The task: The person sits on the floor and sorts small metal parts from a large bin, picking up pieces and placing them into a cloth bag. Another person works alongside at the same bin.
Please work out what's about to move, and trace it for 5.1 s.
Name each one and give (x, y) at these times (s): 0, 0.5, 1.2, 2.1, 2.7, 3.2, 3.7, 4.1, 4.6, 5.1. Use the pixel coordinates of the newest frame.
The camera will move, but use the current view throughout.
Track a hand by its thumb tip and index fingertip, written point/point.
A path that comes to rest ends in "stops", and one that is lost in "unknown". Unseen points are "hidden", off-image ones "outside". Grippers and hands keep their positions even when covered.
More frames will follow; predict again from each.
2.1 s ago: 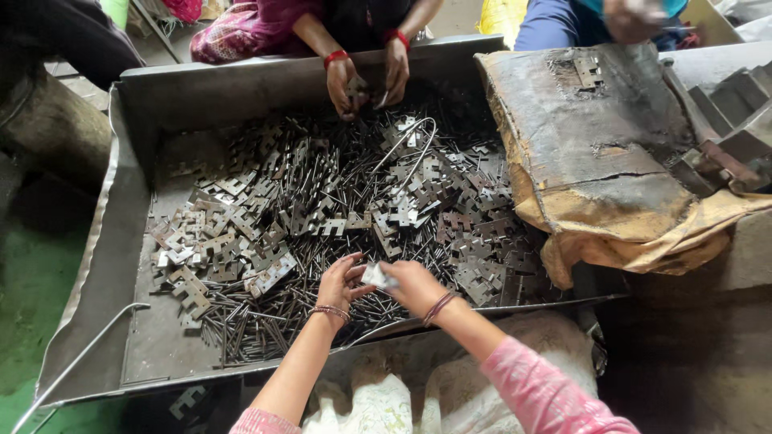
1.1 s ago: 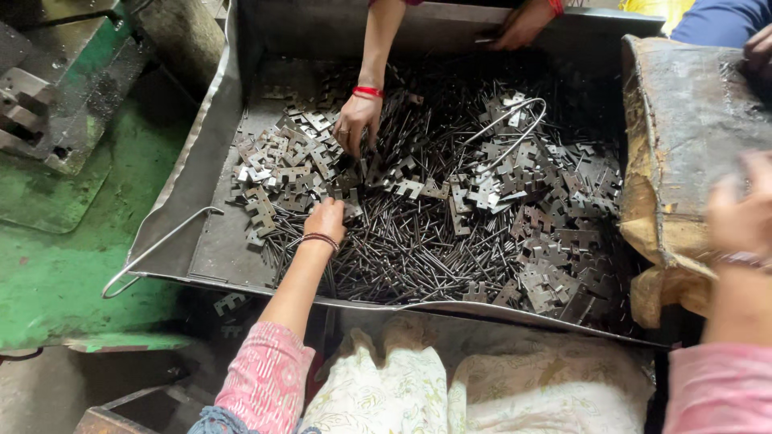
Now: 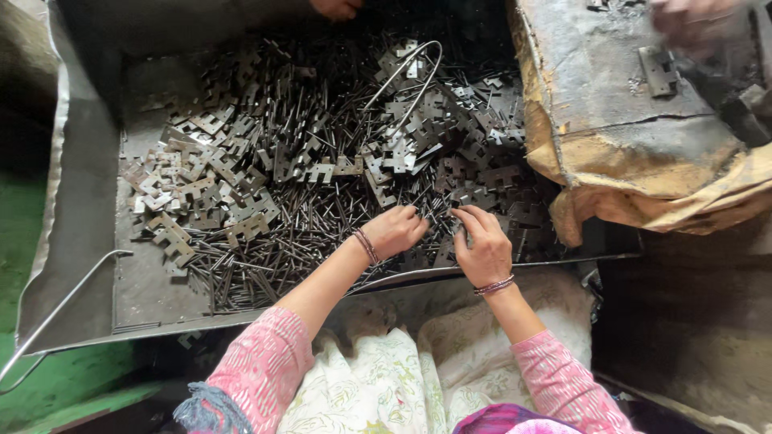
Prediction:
notched steel hinge leaf: hidden hidden (364, 221) (361, 216) (360, 220) (354, 222) (352, 217) (370, 226) (433, 279) (470, 305)
notched steel hinge leaf: hidden (467, 229) (458, 222) (439, 208) (390, 201) (360, 217) (361, 225) (379, 234) (442, 286) (482, 316)
left hand: (412, 233)/(421, 223) (410, 235)/(413, 230) (375, 234)/(374, 220) (373, 230)/(370, 215) (364, 223)/(367, 214) (350, 214)/(359, 206) (356, 216)/(364, 206) (377, 226)/(382, 216) (432, 273)/(437, 262) (463, 304)/(467, 288)
right hand: (461, 229)/(454, 210) (477, 218)/(472, 204) (461, 229)/(466, 227) (452, 209)/(453, 200) (418, 203)/(414, 192) (370, 237)/(368, 226) (374, 246)/(368, 231) (381, 254)/(386, 216) (449, 310)/(448, 273) (488, 317)/(487, 289)

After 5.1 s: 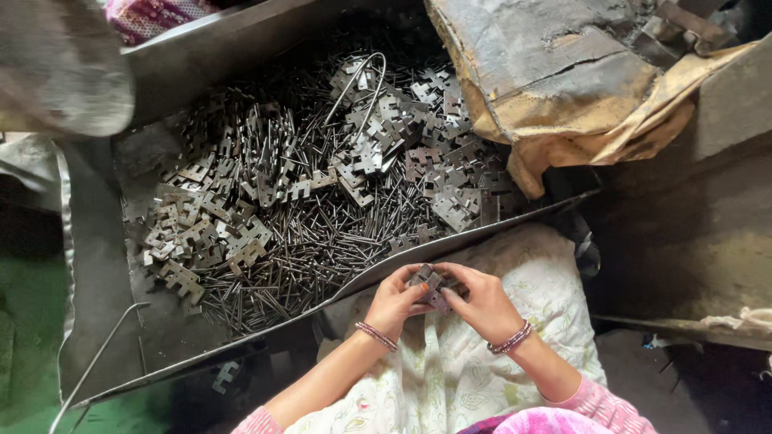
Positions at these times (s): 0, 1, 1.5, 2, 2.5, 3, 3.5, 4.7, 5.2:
notched steel hinge leaf: (423, 282) (402, 255) (439, 196) (480, 132) (523, 64) hidden hidden hidden hidden
notched steel hinge leaf: (435, 289) (409, 258) (447, 196) (488, 131) (531, 60) hidden hidden hidden hidden
notched steel hinge leaf: hidden hidden hidden hidden hidden hidden hidden (376, 228) (339, 242)
left hand: (426, 285)/(429, 271) (395, 258)/(408, 250) (306, 249)/(310, 239) (230, 268)/(231, 266) (243, 246)/(246, 240) (333, 253)/(348, 233) (344, 262)/(346, 259) (344, 251)/(329, 231) (346, 248)/(334, 234)
right hand: (445, 290)/(439, 265) (428, 270)/(416, 239) unknown

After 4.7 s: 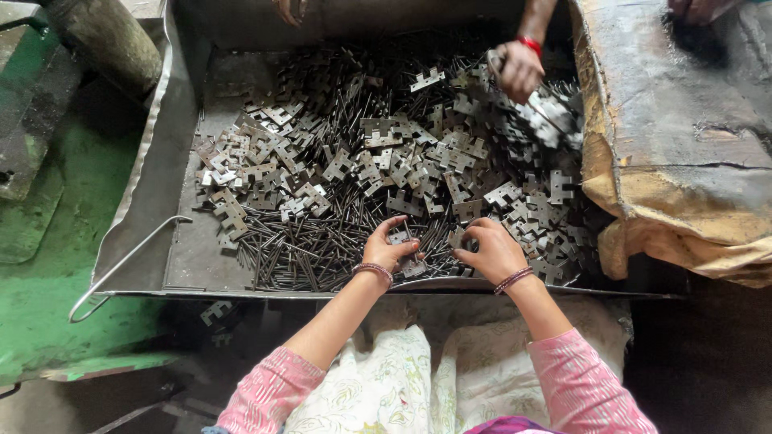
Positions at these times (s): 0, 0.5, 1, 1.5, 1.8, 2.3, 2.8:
notched steel hinge leaf: (460, 239) (420, 238) (411, 240) (412, 249) (414, 247) stops
left hand: (415, 245)/(405, 220) (415, 243)/(409, 224) (391, 223)/(412, 228) (406, 235)/(408, 220) (408, 238)/(411, 221) (409, 240)/(409, 218) (414, 244)/(417, 220)
right hand: (455, 253)/(465, 242) (416, 251)/(436, 252) (402, 255)/(422, 253) (423, 245)/(426, 234) (418, 241)/(428, 233) (422, 244)/(426, 233) (422, 239)/(430, 223)

